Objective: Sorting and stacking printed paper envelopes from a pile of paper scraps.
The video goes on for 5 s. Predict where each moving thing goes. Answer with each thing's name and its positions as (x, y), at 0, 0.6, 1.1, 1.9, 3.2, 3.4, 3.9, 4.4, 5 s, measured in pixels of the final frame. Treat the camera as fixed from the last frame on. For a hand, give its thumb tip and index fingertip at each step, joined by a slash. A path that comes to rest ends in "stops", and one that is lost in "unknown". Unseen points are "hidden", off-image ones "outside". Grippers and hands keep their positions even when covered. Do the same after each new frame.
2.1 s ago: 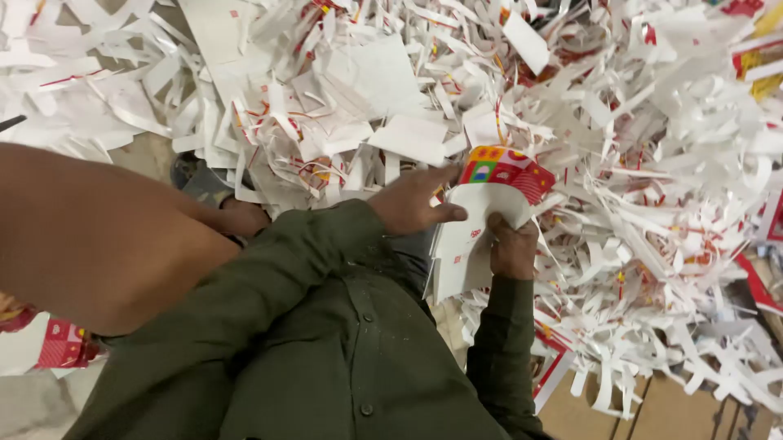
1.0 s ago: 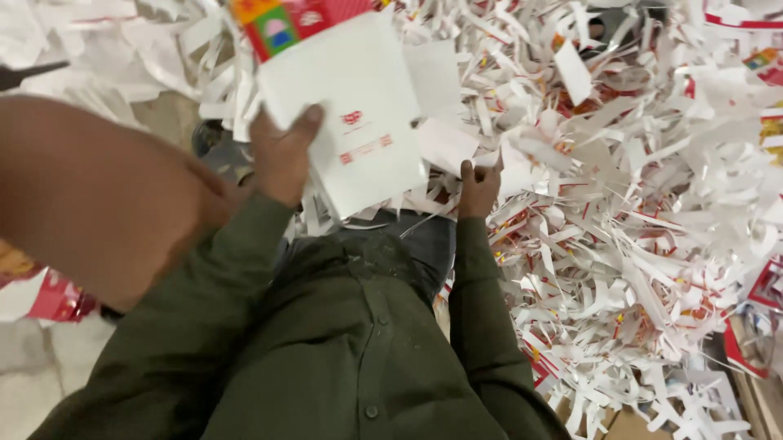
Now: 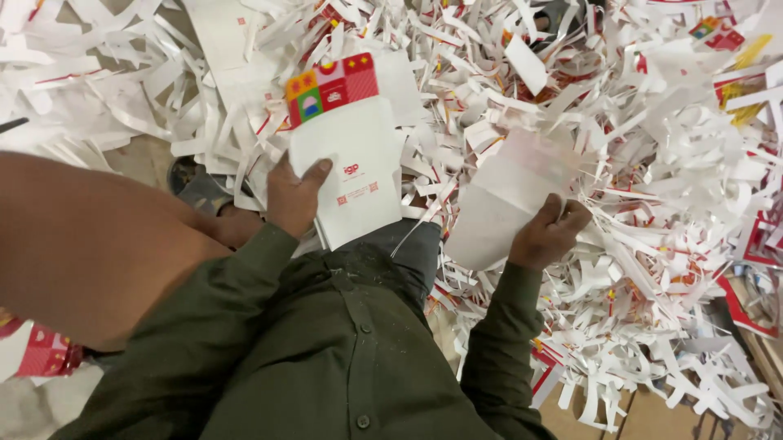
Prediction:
stack of printed envelopes: (345, 149) (374, 176) (391, 204) (386, 192) (382, 197) (380, 191) (379, 186) (345, 146) (353, 151)
white envelope with colorful flap: hidden (507, 156) (507, 156) (507, 156) (539, 178) (551, 200) (510, 194) (476, 198) (463, 201)
left hand: (325, 159)/(317, 144) (333, 192)/(341, 197) (370, 202)/(368, 183) (361, 191)/(361, 183) (363, 196)/(358, 187) (364, 193)/(360, 185) (359, 187)/(358, 182) (326, 159)/(324, 150) (329, 158)/(324, 146)
right hand: (558, 196)/(562, 209) (342, 208)/(362, 170) (397, 158)/(435, 127) (529, 208)/(568, 189) (563, 210)/(568, 206) (576, 218)/(579, 220) (541, 202)/(546, 203) (520, 200)/(528, 196) (447, 195)/(447, 173)

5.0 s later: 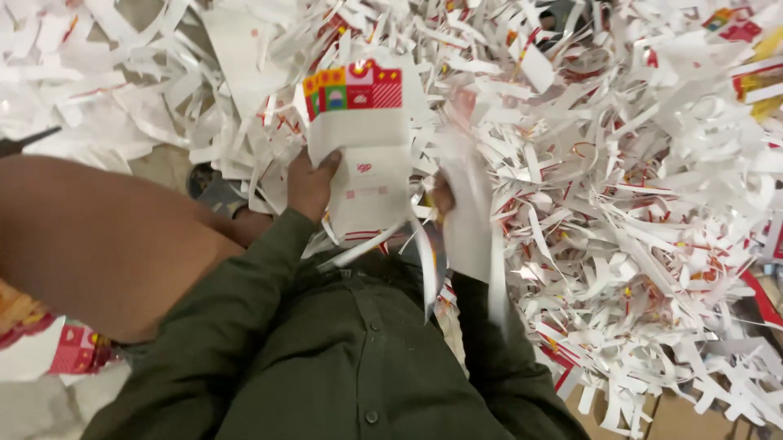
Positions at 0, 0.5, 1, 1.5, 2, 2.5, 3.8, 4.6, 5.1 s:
stack of printed envelopes: (361, 149) (325, 112) (433, 190) (434, 197) (454, 235) (507, 234) (462, 185) hidden hidden
white envelope with colorful flap: (465, 196) (539, 213) hidden hidden hidden hidden hidden hidden hidden
left hand: (337, 155)/(333, 144) (309, 130)/(303, 118) (398, 185)/(391, 163) (402, 201)/(402, 191) (426, 178)/(426, 194) (393, 150)/(379, 163) (423, 192)/(407, 157) unknown
right hand: (450, 192)/(450, 171) (579, 218)/(586, 223) (460, 201)/(466, 191) (488, 224)/(473, 197) (480, 240)/(486, 231) (535, 243)/(544, 236) (485, 194)/(501, 173) (374, 226)/(369, 220) (505, 254)/(503, 242)

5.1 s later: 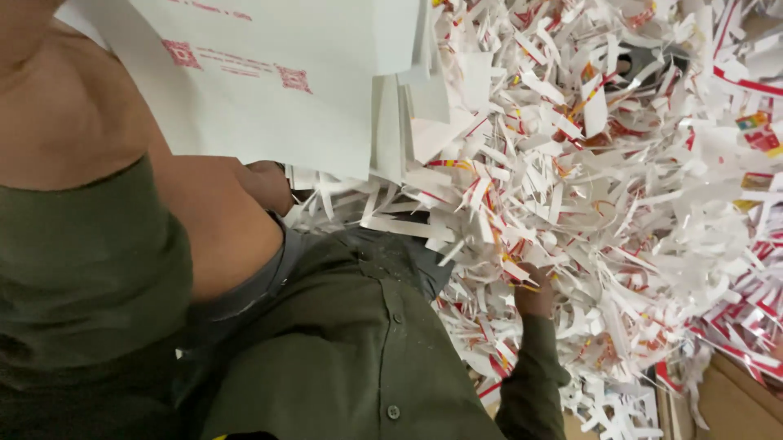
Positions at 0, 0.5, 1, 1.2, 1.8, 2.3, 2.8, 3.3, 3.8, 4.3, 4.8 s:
stack of printed envelopes: hidden hidden (384, 87) (439, 101) (436, 104) (463, 64) (424, 102) (410, 95) (412, 57) (452, 144) (475, 199)
white envelope with colorful flap: hidden hidden (544, 240) (512, 237) (511, 211) (509, 212) (619, 186) (579, 136) (433, 141) (440, 210) hidden
right hand: (513, 277)/(516, 265) (450, 216)/(476, 182) (561, 273)/(553, 271) (531, 265)/(560, 258) (468, 233)/(506, 196) (529, 221)/(529, 213) (632, 243)/(697, 228) (543, 194)/(609, 167) (420, 216)/(433, 191) (409, 222)/(423, 205) (416, 221)/(426, 206)

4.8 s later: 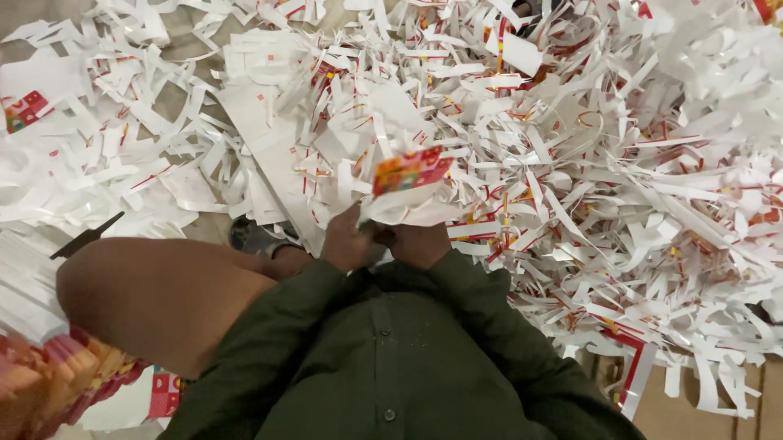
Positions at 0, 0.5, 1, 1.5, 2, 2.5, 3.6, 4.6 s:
stack of printed envelopes: (410, 189) (380, 194) (300, 148) (178, 127) (178, 118) (204, 116) (276, 141) (282, 137)
white envelope with colorful flap: hidden hidden hidden hidden hidden hidden (419, 201) (478, 224)
left hand: (377, 225)/(371, 199) (326, 210)/(332, 186) (250, 164)/(251, 152) (126, 139)/(110, 138) (145, 139)/(126, 121) (177, 142)/(159, 129) (211, 140)/(211, 132) (237, 141)/(229, 118)
right hand: (386, 236)/(384, 221) (417, 219)/(426, 189) (614, 146)/(625, 144) (395, 139)/(401, 126) (395, 171)/(396, 162) (381, 176)/(387, 158) (420, 212)/(419, 193) (498, 218)/(493, 193)

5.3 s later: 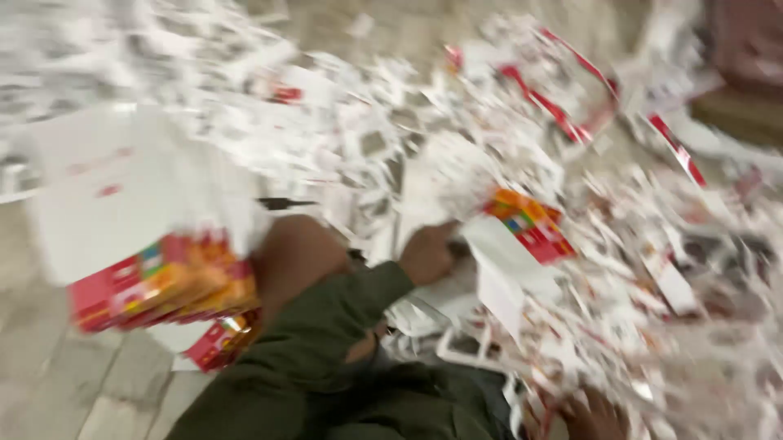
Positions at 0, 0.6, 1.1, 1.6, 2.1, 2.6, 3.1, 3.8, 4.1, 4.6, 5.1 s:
stack of printed envelopes: (508, 251) (493, 248) (495, 258) (498, 269) (516, 310) (522, 326) (512, 329) (490, 361) (501, 383) (403, 187) (405, 189)
white envelope with colorful flap: hidden hidden (704, 364) (526, 319) (515, 330) hidden hidden hidden hidden hidden hidden
white envelope with colorful flap: (534, 273) (534, 273) (534, 273) (534, 273) (534, 273) (534, 273) (534, 273) (534, 273) (534, 273) (518, 254) (491, 308)
paper trim strip with red and yellow edge: hidden hidden hidden hidden hidden (603, 317) (717, 351) hidden hidden hidden hidden
long white paper trim strip: hidden hidden hidden hidden (536, 236) (531, 262) (508, 254) (515, 350) (618, 398) hidden hidden
left hand: (464, 252)/(460, 234) (466, 233)/(455, 226) (465, 243)/(444, 225) (489, 272)/(487, 268) (496, 303)/(498, 289) (495, 312)/(494, 291) (488, 306)/(483, 294) (471, 365)/(485, 350) (472, 371)/(477, 363) (375, 200)/(369, 190) (368, 184)/(362, 175)

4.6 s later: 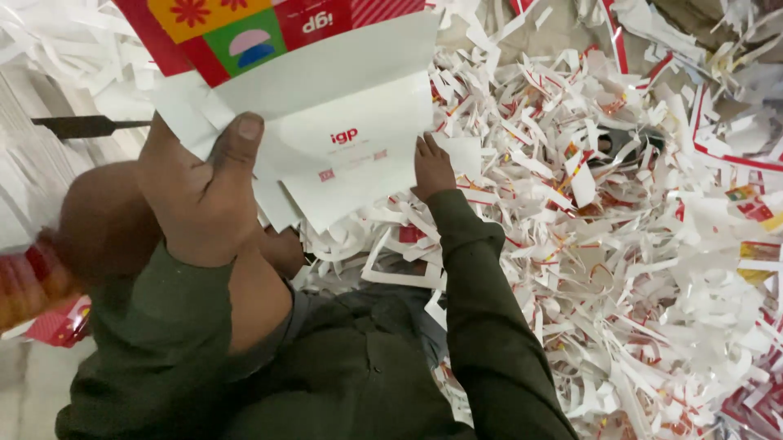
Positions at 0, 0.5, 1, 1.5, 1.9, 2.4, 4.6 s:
stack of printed envelopes: (312, 98) (315, 95) (408, 155) (444, 200) (440, 210) (437, 188) (226, 42)
white envelope with colorful flap: (455, 159) (417, 212) (572, 281) hidden hidden hidden hidden
left hand: (261, 125)/(249, 101) (246, 86)/(232, 66) (372, 156)/(360, 128) (404, 207)/(415, 187) (401, 193)/(403, 169) (380, 174)/(374, 152) (161, 74)/(138, 37)
right hand: (421, 170)/(421, 145) (462, 212)/(468, 213) (586, 259)/(580, 267) (420, 234)/(433, 235) (482, 292)/(520, 275) (495, 260)/(489, 264) (554, 138)/(564, 128)

